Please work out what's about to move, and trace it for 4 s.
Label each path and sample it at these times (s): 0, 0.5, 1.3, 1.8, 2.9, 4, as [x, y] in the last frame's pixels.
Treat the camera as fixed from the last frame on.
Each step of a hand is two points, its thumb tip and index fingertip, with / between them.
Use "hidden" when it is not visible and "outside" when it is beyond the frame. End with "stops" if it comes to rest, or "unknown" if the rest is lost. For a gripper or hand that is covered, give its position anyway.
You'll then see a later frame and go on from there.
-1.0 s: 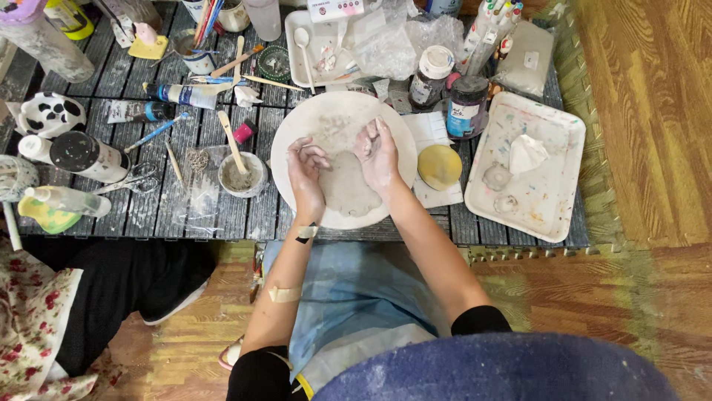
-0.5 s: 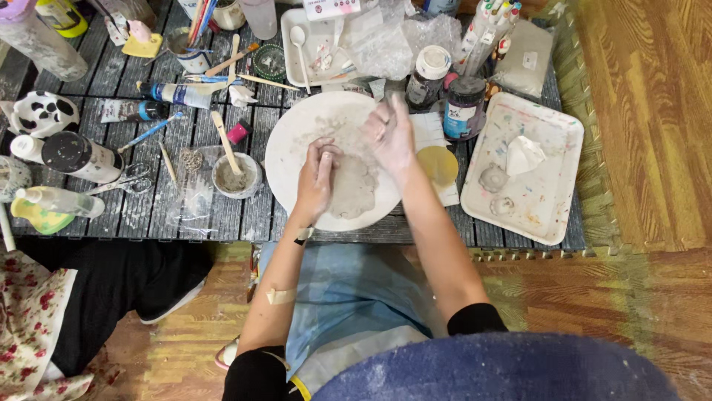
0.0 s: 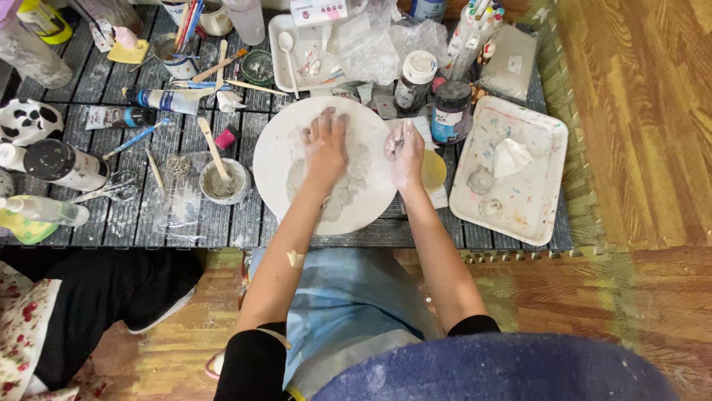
left hand: [338, 138]/[341, 115] [346, 121]/[333, 100] [328, 176]/[320, 143] [345, 163]/[337, 136] [332, 146]/[322, 121] [284, 190]/[273, 170]
right hand: [408, 121]/[400, 138] [385, 127]/[379, 143] [374, 131]/[371, 145] [373, 132]/[370, 148] [369, 136]/[369, 148] [340, 164]/[345, 152]

